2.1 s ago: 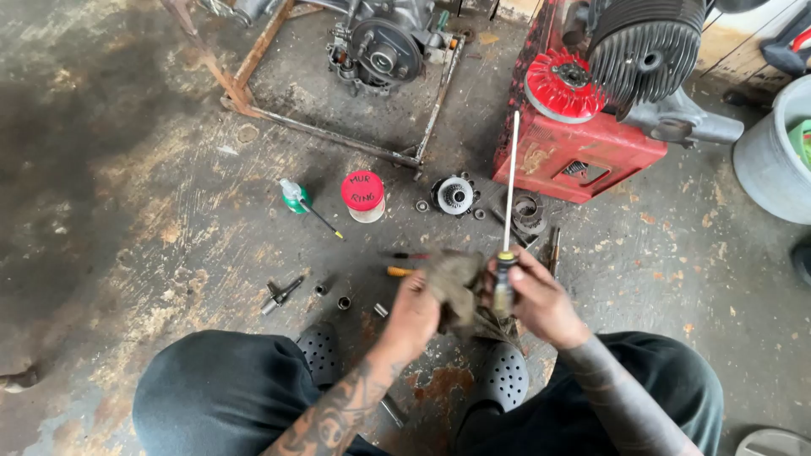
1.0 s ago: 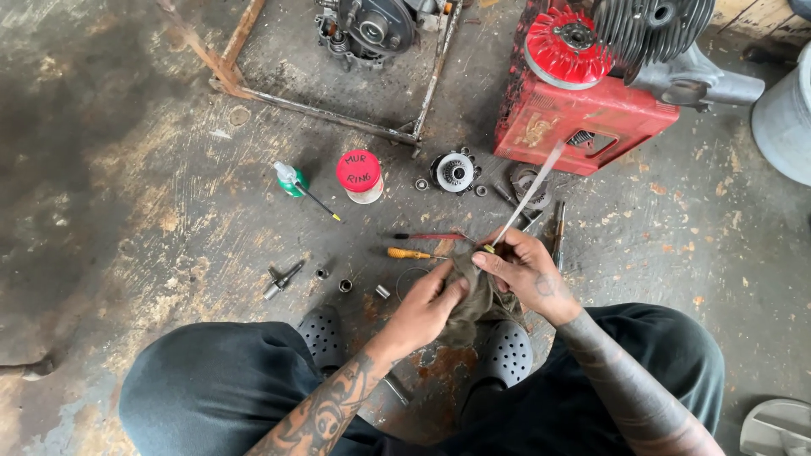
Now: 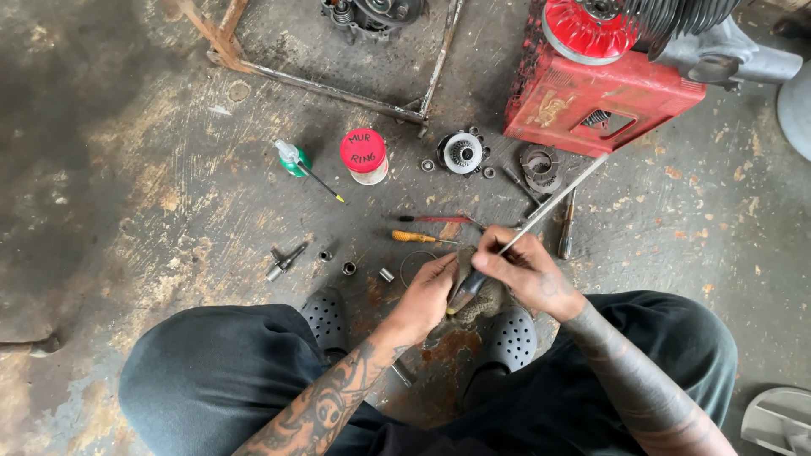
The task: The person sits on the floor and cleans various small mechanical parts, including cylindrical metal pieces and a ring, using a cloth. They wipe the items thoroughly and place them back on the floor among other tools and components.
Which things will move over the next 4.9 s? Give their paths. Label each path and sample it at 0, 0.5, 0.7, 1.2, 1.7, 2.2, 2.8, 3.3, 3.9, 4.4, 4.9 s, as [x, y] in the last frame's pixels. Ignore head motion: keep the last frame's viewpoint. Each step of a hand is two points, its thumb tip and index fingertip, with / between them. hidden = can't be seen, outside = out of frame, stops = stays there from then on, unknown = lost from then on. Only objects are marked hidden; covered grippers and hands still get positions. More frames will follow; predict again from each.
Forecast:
long screwdriver with black and yellow handle: [520, 234] [482, 230] [497, 224] [496, 225] [510, 228] [525, 230] [524, 219] [541, 218] [510, 223] [499, 226] [584, 273]
dirty olive cloth: [465, 279] [471, 284] [479, 285] [480, 287] [479, 287] [478, 305] [482, 289] [464, 297] [459, 289] [446, 291] [427, 272]
left hand: [460, 258]/[487, 277] [470, 293]/[488, 270] [470, 265]/[480, 285] [483, 285]/[492, 285] [478, 296]/[484, 279] [477, 287]/[485, 291] [479, 278]/[479, 282] [484, 280]/[479, 293] [457, 268]/[471, 275] [471, 307]/[476, 293] [423, 326]/[420, 331]
right hand: [473, 257]/[476, 265] [470, 253]/[480, 259] [477, 246]/[480, 252] [481, 248]/[491, 256] [488, 245]/[494, 255] [513, 238]/[503, 240] [499, 238]/[494, 242] [498, 250]/[494, 244] [475, 267]/[475, 268] [488, 273]/[487, 271] [584, 305]/[588, 300]

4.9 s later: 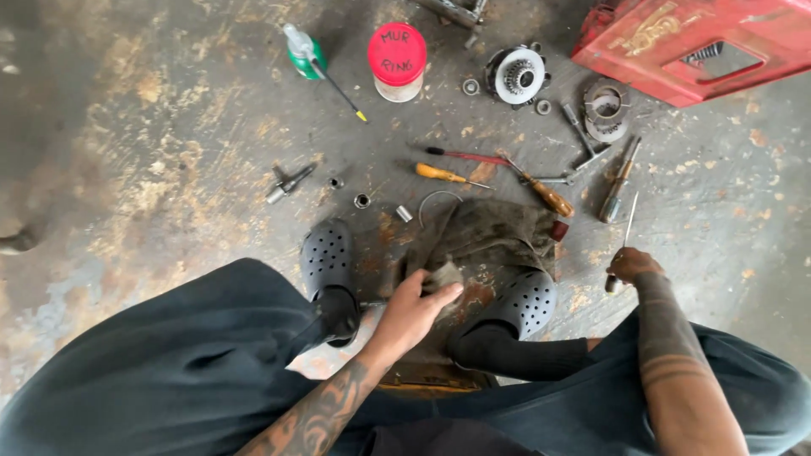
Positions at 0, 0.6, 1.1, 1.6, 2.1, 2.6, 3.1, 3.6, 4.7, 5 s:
long screwdriver with black and yellow handle: [625, 241] [579, 226] stops
dirty olive cloth: [482, 234] [434, 233] [408, 228] [433, 211] [437, 241] stops
cross-shaped metal puller tool: [290, 184] [290, 184] [290, 184] [290, 184] [309, 184] [314, 225] [315, 228] [336, 204] [400, 263] [399, 255]
small cylindrical metal socket: [335, 182] [335, 182] [346, 175] [340, 164] [334, 153] [320, 145] hidden hidden [463, 240] [462, 231]
left hand: [456, 288]/[448, 288] [373, 273]/[367, 269] [360, 262]/[362, 257] [350, 261]/[351, 255] [317, 242]/[298, 235] [320, 240]/[331, 253] [315, 243]/[319, 233] [334, 216]/[328, 211] [414, 257]/[402, 240] [411, 245]/[401, 232]
right hand: [609, 271]/[613, 266] [399, 198]/[394, 177] [358, 187]/[353, 175] [348, 161]/[336, 156] [328, 194]/[335, 185] [341, 215]/[341, 219] [333, 179]/[334, 153] [392, 199]/[385, 179] [478, 238]/[474, 245] [475, 248]/[463, 205]

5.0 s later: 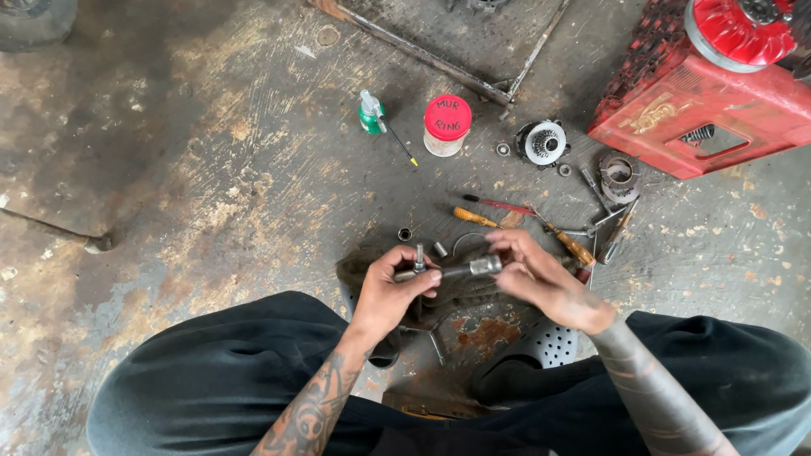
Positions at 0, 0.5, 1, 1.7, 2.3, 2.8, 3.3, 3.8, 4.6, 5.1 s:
dirty olive cloth: [463, 285] [463, 285] [463, 285] [463, 285] [463, 285] [463, 285] [471, 264] [502, 272] [663, 259] [592, 273]
cross-shaped metal puller tool: [432, 274] [422, 269] [417, 268] [410, 265] [407, 264] [372, 211] [350, 214] [355, 206] [344, 212] [344, 212]
small cylindrical metal socket: [485, 265] [469, 270] [460, 268] [448, 267] [445, 264] [391, 209] [372, 203] [368, 196] stops
left hand: [439, 274]/[430, 263] [426, 269]/[419, 260] [420, 268]/[412, 259] [408, 267]/[402, 258] [405, 268]/[401, 261] [376, 227]/[369, 215] [349, 224]/[341, 214] [347, 195]/[343, 193] [505, 266]/[503, 231] [432, 272]/[438, 265]
right hand: [497, 275]/[486, 242] [476, 268]/[480, 273] [471, 260]/[463, 260] [449, 244]/[451, 284] [439, 253]/[445, 279] [459, 284]/[458, 250] [451, 295]/[451, 282] [477, 277]/[480, 257] [664, 259]/[660, 232] [638, 262]/[633, 253]

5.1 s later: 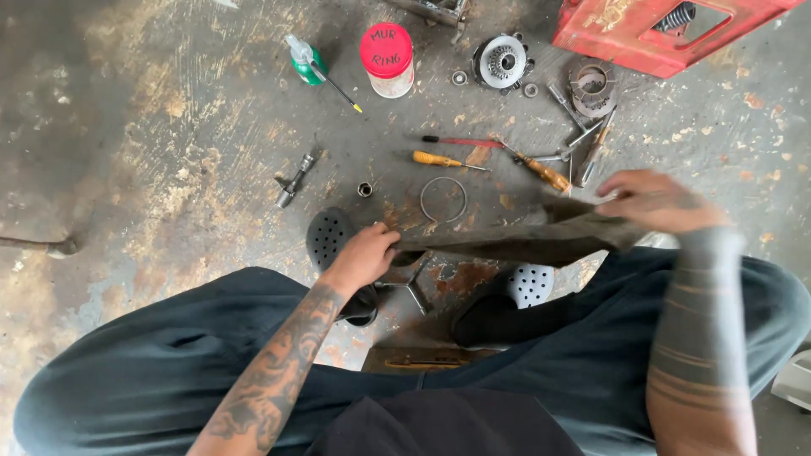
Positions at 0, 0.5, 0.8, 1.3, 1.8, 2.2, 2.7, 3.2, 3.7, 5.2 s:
dirty olive cloth: [532, 238] [529, 246] [522, 264] [509, 245] [492, 206] [473, 189] [483, 229] [499, 264] [473, 264] [444, 264]
small shiny cylindrical metal socket: [401, 219] [401, 219] [401, 219] [401, 219] [401, 219] [383, 216] [451, 214] [480, 224] [481, 229] hidden
left hand: [391, 251]/[397, 242] [429, 257]/[435, 236] [409, 249]/[413, 235] [355, 265]/[355, 261] [364, 251]/[373, 238] [384, 233]/[382, 220] [446, 236]/[447, 207] [465, 253]/[471, 243] [437, 239]/[448, 225] [456, 243]/[466, 240]
right hand: [604, 210]/[600, 199] [446, 250]/[444, 236] [447, 267]/[467, 278] [537, 214]/[513, 192] [513, 189]/[508, 181] [487, 170]/[482, 168] [449, 238]/[455, 210] [484, 209]/[465, 212] [494, 225]/[491, 206] [470, 231]/[472, 238]

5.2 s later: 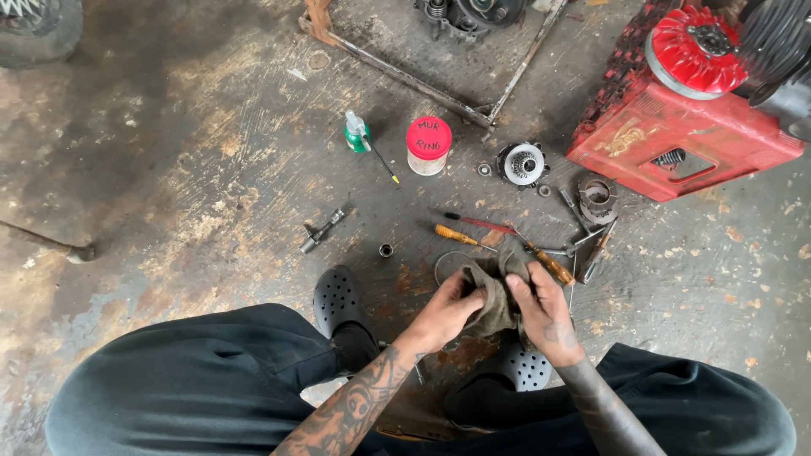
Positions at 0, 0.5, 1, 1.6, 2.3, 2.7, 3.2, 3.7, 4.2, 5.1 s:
dirty olive cloth: [494, 295] [476, 299] [496, 295] [489, 300] [471, 292] [479, 306] [483, 303] [478, 292] stops
left hand: [490, 287]/[499, 286] [476, 278]/[482, 278] [490, 293]/[495, 262] [488, 296]/[492, 289] [457, 281]/[469, 284] [476, 287]/[480, 285] [480, 275]/[484, 299] [467, 266]/[480, 273] [482, 287]/[483, 281] [477, 277]/[476, 295]
right hand: [506, 278]/[505, 284] [491, 299]/[504, 277] [503, 291]/[507, 279] [506, 291]/[509, 290] [487, 292]/[480, 264] [488, 301]/[496, 292] [501, 296]/[497, 285] [502, 278]/[495, 267] [506, 291]/[500, 262] [503, 301]/[507, 275]

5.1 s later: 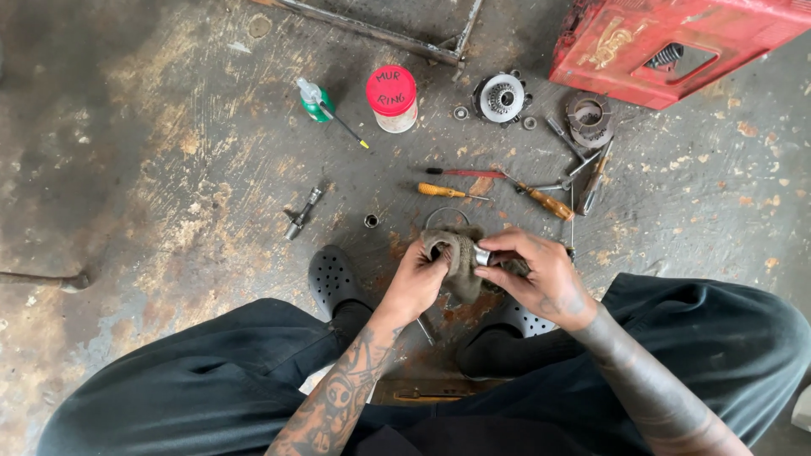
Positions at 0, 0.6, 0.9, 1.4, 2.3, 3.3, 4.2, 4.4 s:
dirty olive cloth: [459, 262] [463, 244] [464, 271] [452, 281] [491, 271] [535, 273] [527, 302] [525, 301]
small shiny cylindrical metal socket: [482, 256] [497, 239] [475, 258] [467, 258] [434, 228] [245, 220] [335, 207] [334, 213]
left hand: [455, 249]/[456, 270] [447, 236]/[467, 230] [459, 235]/[481, 259] [459, 241]/[474, 250] [419, 222]/[431, 230] [243, 218]/[254, 215] [337, 214]/[331, 203] [336, 224]/[326, 203]
right hand: [484, 272]/[483, 244] [493, 255]/[490, 224] [468, 264]/[467, 244] [459, 269]/[452, 237] [492, 245]/[518, 266] [588, 248]/[578, 224] [530, 272]/[523, 266] [522, 273]/[517, 268]

